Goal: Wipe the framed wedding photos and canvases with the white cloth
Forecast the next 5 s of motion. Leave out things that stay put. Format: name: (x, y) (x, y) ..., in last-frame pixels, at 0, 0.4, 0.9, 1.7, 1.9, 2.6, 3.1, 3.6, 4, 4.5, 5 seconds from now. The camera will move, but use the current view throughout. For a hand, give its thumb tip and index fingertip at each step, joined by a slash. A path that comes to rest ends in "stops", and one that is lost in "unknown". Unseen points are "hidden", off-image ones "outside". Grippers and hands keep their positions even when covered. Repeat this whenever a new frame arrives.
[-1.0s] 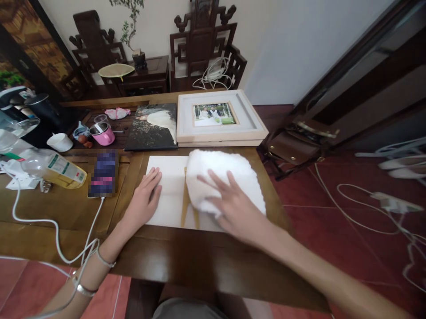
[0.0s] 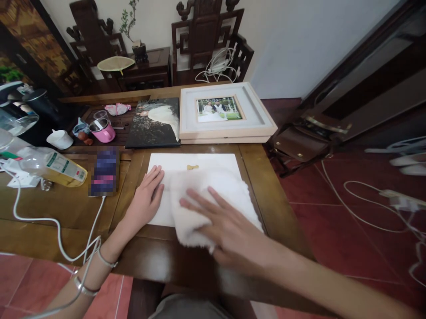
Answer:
white fluffy cloth: (213, 206) (203, 181) (201, 165) (180, 202) (198, 211) (207, 157) (248, 215) (238, 184) (244, 196) (251, 226) (226, 168)
left hand: (164, 186)/(167, 172) (162, 186)/(167, 172) (161, 186)/(167, 172) (136, 176)/(148, 162) (150, 179)/(156, 166) (162, 188)/(165, 173) stops
right hand: (215, 251)/(190, 245) (192, 213)/(178, 204) (197, 192)/(175, 182) (158, 228)/(158, 225) (187, 241)/(179, 238) (202, 173)/(188, 176) (264, 254)/(234, 254) (242, 217)/(215, 211) (259, 232)/(227, 229) (249, 256)/(225, 256) (218, 198)/(196, 188)

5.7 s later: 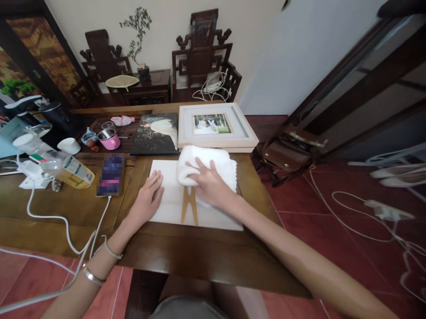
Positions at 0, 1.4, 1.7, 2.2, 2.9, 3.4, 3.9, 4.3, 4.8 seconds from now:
white fluffy cloth: (207, 167) (207, 175) (180, 193) (226, 194) (229, 175) (231, 196) (171, 159) (229, 176) (226, 174)
left hand: (164, 188)/(167, 176) (161, 187)/(166, 176) (144, 178)/(152, 169) (162, 186)/(165, 174) (166, 190)/(167, 173) (166, 189)/(167, 174) (166, 188)/(168, 179) (166, 189)/(167, 175) (165, 188)/(166, 175)
right hand: (201, 189)/(184, 182) (204, 199)/(187, 193) (170, 221)/(160, 218) (237, 226)/(213, 222) (231, 201)/(212, 197) (247, 232)/(223, 228) (166, 173)/(153, 175) (233, 201)/(213, 195) (228, 198)/(214, 195)

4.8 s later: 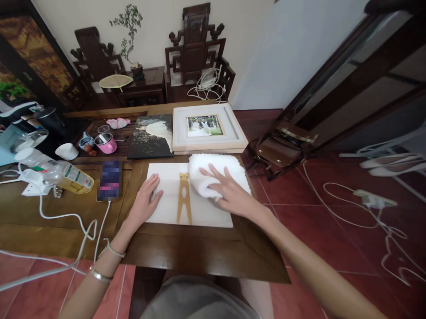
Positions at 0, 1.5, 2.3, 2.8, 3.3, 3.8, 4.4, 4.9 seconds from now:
white fluffy cloth: (218, 175) (218, 190) (198, 176) (194, 203) (193, 207) (169, 192) (184, 169) (195, 165)
left hand: (162, 191)/(163, 178) (162, 192)/(163, 178) (162, 192)/(163, 178) (160, 190)/(163, 177) (160, 188)/(164, 176) (135, 178)/(145, 168) (161, 188)/(166, 178) (161, 188)/(164, 179)
right hand: (220, 198)/(207, 196) (221, 212)/(209, 211) (194, 197)/(180, 191) (196, 231)/(179, 226) (195, 240)/(178, 234) (161, 219)/(152, 214) (174, 184)/(165, 183) (188, 179)/(183, 182)

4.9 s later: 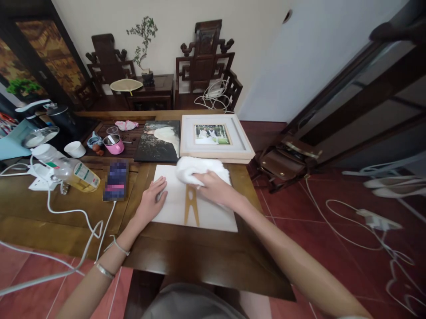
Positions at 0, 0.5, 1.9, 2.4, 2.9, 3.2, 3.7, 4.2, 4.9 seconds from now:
white fluffy cloth: (203, 172) (264, 196) (221, 180) (231, 223) (213, 177) (206, 221) (204, 175) (204, 210) (192, 216)
left hand: (167, 192)/(170, 183) (167, 192)/(171, 183) (168, 192)/(172, 183) (168, 192)/(171, 183) (167, 192)/(170, 183) (168, 192)/(171, 181) (166, 192)/(170, 180) (166, 191)/(171, 181) (157, 185)/(162, 175)
right hand: (196, 185)/(190, 188) (277, 206)/(314, 222) (224, 200)/(211, 200) (247, 253)/(229, 257) (204, 193)/(193, 188) (203, 250)/(186, 243) (197, 194)/(184, 187) (204, 238)/(187, 234) (192, 247)/(176, 242)

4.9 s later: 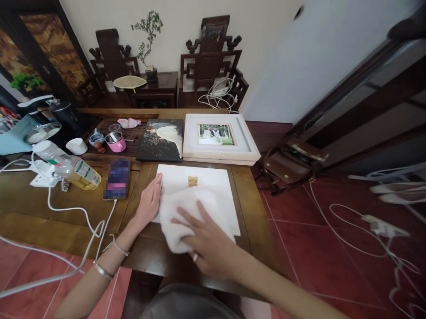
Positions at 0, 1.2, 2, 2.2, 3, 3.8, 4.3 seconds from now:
white fluffy cloth: (194, 218) (235, 233) (238, 228) (234, 211) (229, 215) (216, 222) (205, 189)
left hand: (159, 185)/(164, 175) (167, 191)/(171, 182) stops
right hand: (193, 250)/(177, 243) (251, 270)/(233, 274) (248, 257)/(227, 260) (241, 237)/(223, 239) (239, 247)/(224, 247) (221, 253)/(204, 250) (194, 211)/(182, 203)

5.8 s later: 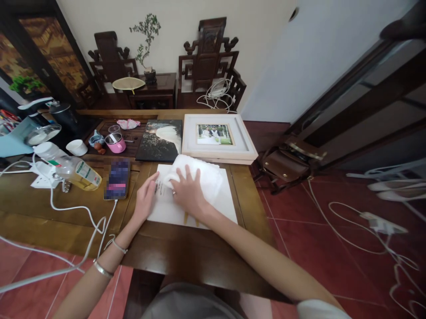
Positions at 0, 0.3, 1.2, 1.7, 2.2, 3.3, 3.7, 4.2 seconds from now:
white fluffy cloth: (194, 180) (181, 218) (222, 179) (227, 208) (225, 204) (204, 191) (205, 211) (205, 181)
left hand: (154, 182)/(159, 174) (138, 177)/(150, 170) (166, 190)/(169, 180) (169, 191)/(170, 179) (169, 191)/(170, 179) (168, 192)/(170, 179) (168, 193)/(171, 180) (165, 194)/(170, 181)
right hand: (173, 192)/(169, 185) (170, 250)/(160, 240) (210, 177)/(207, 182) (232, 229)/(220, 232) (224, 227)/(215, 229) (205, 210)/(195, 211) (201, 239)/(189, 238) (197, 197)/(191, 199)

